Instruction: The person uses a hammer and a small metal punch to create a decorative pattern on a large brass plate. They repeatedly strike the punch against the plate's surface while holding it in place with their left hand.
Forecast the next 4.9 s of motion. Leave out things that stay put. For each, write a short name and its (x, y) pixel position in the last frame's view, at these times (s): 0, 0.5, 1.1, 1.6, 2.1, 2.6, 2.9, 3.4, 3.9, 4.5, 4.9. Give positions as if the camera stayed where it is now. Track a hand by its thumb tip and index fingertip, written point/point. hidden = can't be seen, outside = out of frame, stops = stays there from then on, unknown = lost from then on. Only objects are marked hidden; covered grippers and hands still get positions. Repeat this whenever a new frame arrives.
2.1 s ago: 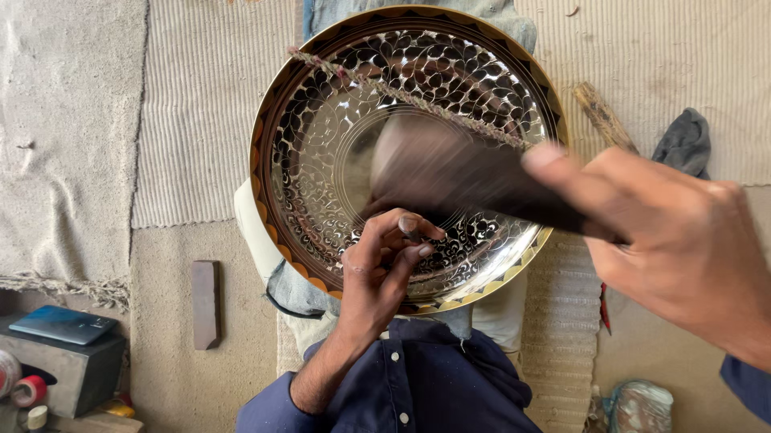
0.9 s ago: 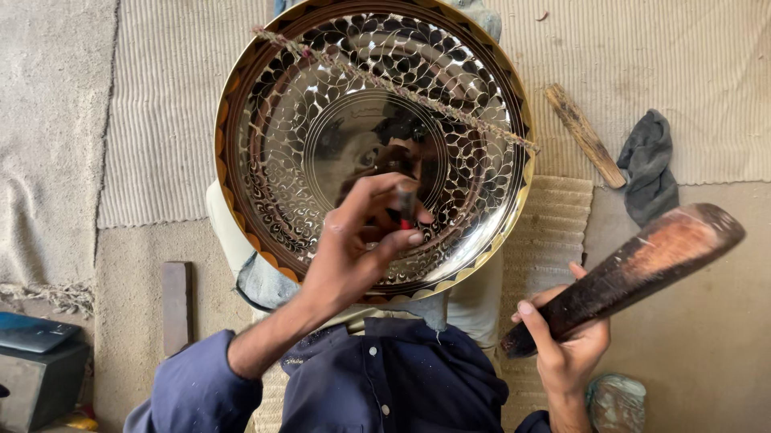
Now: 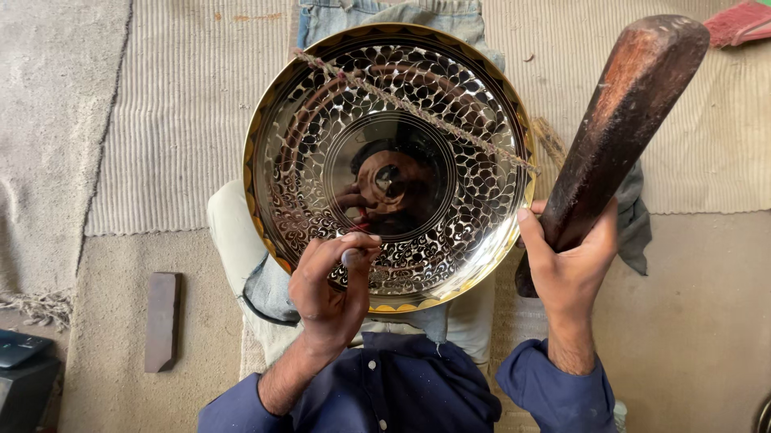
dark wooden mallet bar: (605, 154) (535, 254) (556, 247) (558, 299) (492, 255) (482, 220) (484, 249) (473, 228) (469, 234) (478, 216) (477, 228)
small metal punch with red band: (357, 245) (283, 181) (325, 195) (343, 226) (341, 235) (344, 232) (343, 234) (343, 232) (343, 234) (335, 231) (330, 221)
large engraved brass plate: (389, 170) (398, 171) (401, 170) (410, 177) stops
left hand: (362, 245)/(350, 236) (309, 180)/(294, 166) (334, 208)/(327, 182) (346, 252)/(344, 208) (341, 257)/(340, 218) (342, 256)/(341, 213) (343, 258)/(339, 211) (343, 257)/(342, 210) (344, 258)/(344, 212) (339, 254)/(331, 210) (342, 244)/(331, 201)
right hand: (524, 211)/(563, 193) (471, 291)/(498, 273) (484, 283)/(507, 273) (490, 313)/(511, 307) (493, 306)/(523, 236) (492, 275)/(503, 192) (483, 274)/(465, 208) (490, 266)/(472, 191) (490, 271)/(461, 198) (494, 257)/(489, 185) (504, 301)/(496, 198)

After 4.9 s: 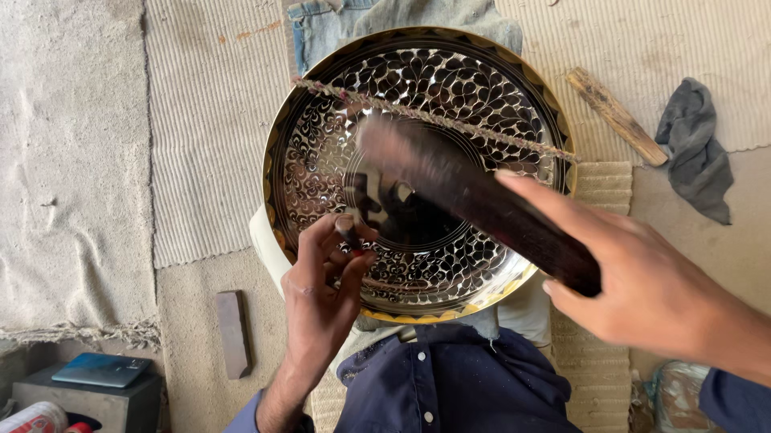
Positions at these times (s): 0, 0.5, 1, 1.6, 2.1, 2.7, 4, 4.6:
dark wooden mallet bar: (500, 214) (548, 261) (569, 246) (520, 251) (516, 255) (524, 254) (614, 250) (506, 248)
small metal punch with red band: (349, 236) (395, 249) (398, 247) (403, 246) (401, 246) (404, 248) (400, 247) (399, 243)
left hand: (366, 254)/(345, 217) (395, 263)/(402, 227) (395, 262)/(406, 227) (396, 263)/(413, 228) (392, 262)/(415, 230) (396, 265)/(418, 235) (395, 260)/(412, 231) (394, 256)/(408, 222)
right hand: (544, 286)/(515, 178) (538, 320)/(575, 259) (547, 293)/(578, 258) (544, 288)/(554, 231) (546, 295)/(549, 231) (549, 291)/(551, 231) (544, 287)/(567, 276) (540, 277)/(528, 230)

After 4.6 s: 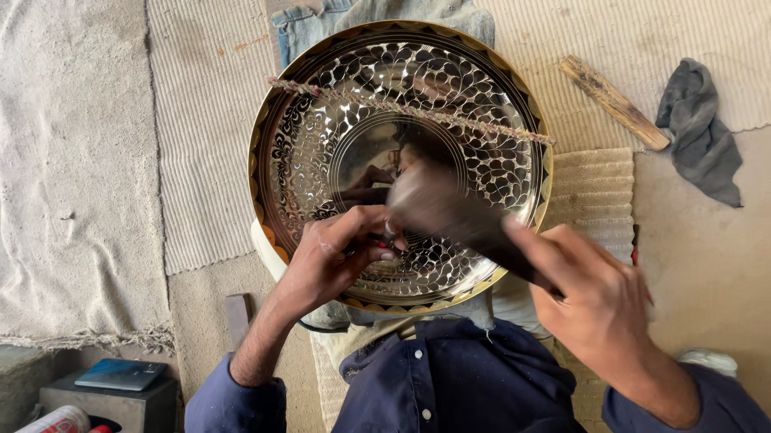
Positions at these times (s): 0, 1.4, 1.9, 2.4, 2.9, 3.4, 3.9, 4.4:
dark wooden mallet bar: (496, 238) (517, 250) (528, 251) (585, 255) (679, 243) (518, 248) (518, 248) (517, 238)
small metal punch with red band: (388, 238) (390, 240) (361, 213) (385, 247) (396, 246) (391, 242) (395, 247) (399, 246)
left hand: (385, 251)/(395, 217) (388, 252)/(403, 221) (370, 227)/(371, 201) (393, 264)/(392, 229) (392, 266)/(399, 224) (395, 259)/(394, 222) (397, 259)/(400, 222) (400, 261)/(406, 225)
right hand: (535, 267)/(514, 218) (551, 264)/(519, 215) (542, 278)/(567, 234) (540, 296)/(567, 278) (567, 290)/(591, 262) (543, 276)/(536, 216) (552, 262)/(511, 222) (542, 276)/(538, 206)

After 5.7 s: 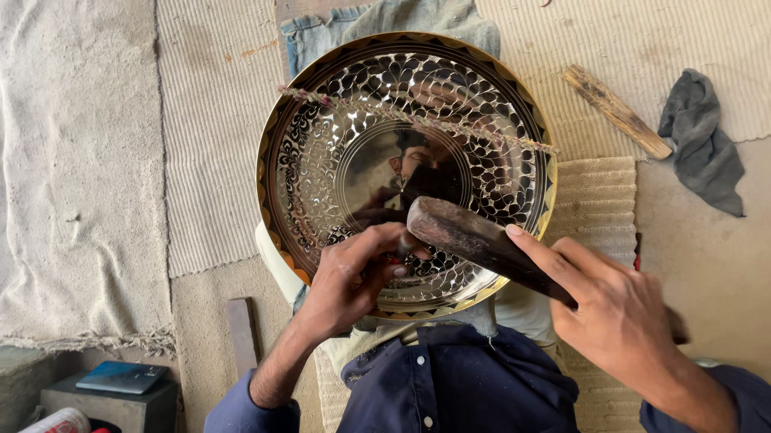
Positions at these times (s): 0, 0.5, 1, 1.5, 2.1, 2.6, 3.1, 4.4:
dark wooden mallet bar: (524, 260) (533, 245) (525, 200) (578, 174) (517, 198) (523, 231) (532, 200) (599, 224)
small metal punch with red band: (401, 250) (401, 233) (399, 231) (399, 228) (400, 227) (398, 234) (408, 230) (424, 213)
left hand: (397, 264)/(409, 232) (407, 247)/(404, 217) (404, 244)/(399, 215) (407, 241)/(404, 214) (404, 236)/(406, 212) (408, 238)/(414, 215) (408, 239)/(417, 211) (431, 231)/(425, 200)
right hand: (559, 291)/(518, 226) (567, 262)/(545, 212) (548, 233)/(560, 170) (549, 232)/(592, 163) (544, 238)/(551, 178) (560, 234)/(511, 192) (544, 244)/(556, 165) (553, 265)/(604, 221)

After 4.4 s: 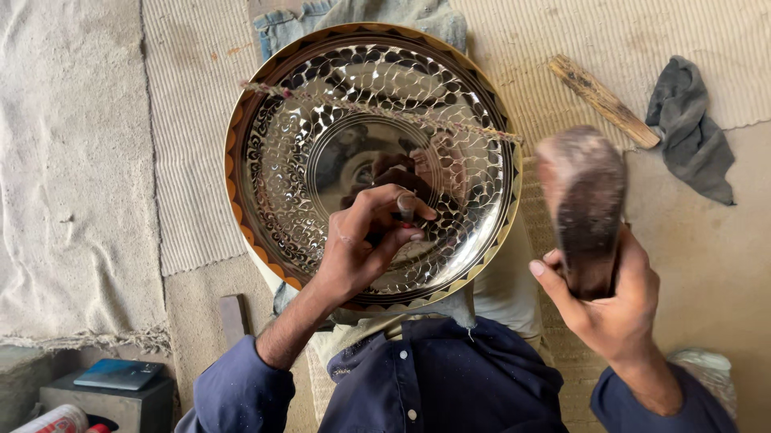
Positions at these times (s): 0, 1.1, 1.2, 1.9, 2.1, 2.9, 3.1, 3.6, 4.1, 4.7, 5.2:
dark wooden mallet bar: (587, 223) (524, 196) (526, 221) (516, 198) (530, 189) (524, 218) (534, 214) (519, 196) (522, 223) (522, 220) (529, 189)
small metal punch with red band: (406, 212) (417, 217) (409, 225) (420, 225) (420, 224) (410, 219) (408, 222) (411, 223) (410, 229) (412, 229) (417, 228)
left hand: (414, 230)/(406, 199) (415, 231)/(420, 201) (417, 235)/(424, 211) (419, 237)/(425, 211) (417, 238)/(422, 211) (418, 232)/(415, 207) (412, 237)/(414, 205) (411, 239)/(416, 210) (411, 240)/(421, 217) stops
right hand: (540, 265)/(592, 219) (557, 233)/(537, 174) (560, 229)/(526, 182) (557, 230)/(530, 176) (557, 235)/(537, 173) (572, 223)/(518, 185) (570, 212)/(543, 174) (540, 226)/(525, 185) (548, 226)/(509, 188) (567, 222)/(512, 196) (574, 217)/(513, 191)

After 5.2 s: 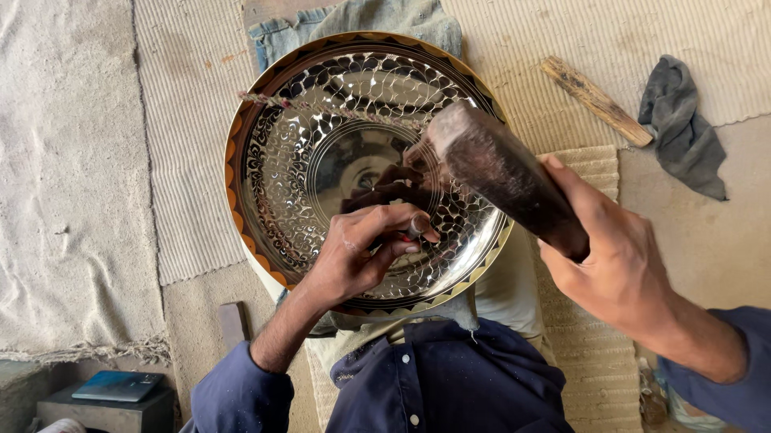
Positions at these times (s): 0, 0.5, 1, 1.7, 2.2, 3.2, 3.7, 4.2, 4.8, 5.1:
dark wooden mallet bar: (523, 190) (523, 220) (526, 219) (516, 215) (501, 210) (505, 217) (496, 208) (504, 212) (514, 221) (528, 217)
small metal punch with red band: (414, 231) (407, 230) (403, 229) (392, 237) (394, 227) (395, 234) (396, 236) (389, 231) (370, 243) (376, 245)
left hand: (411, 245)/(421, 220) (412, 240)/(421, 216) (413, 235)/(411, 214) (400, 244)/(387, 210) (397, 242)/(393, 218) (400, 246)/(403, 218) (399, 246)/(402, 224) (394, 245)/(396, 213) (387, 257)/(367, 230) (389, 256)/(376, 224)
right hand: (568, 216)/(507, 192) (558, 223)/(521, 186) (554, 223)/(515, 184) (555, 210)/(542, 188) (540, 222)/(506, 187) (538, 224)/(502, 185) (537, 230)/(515, 180) (537, 216)/(521, 173) (567, 224)/(498, 193) (563, 201)/(489, 189)

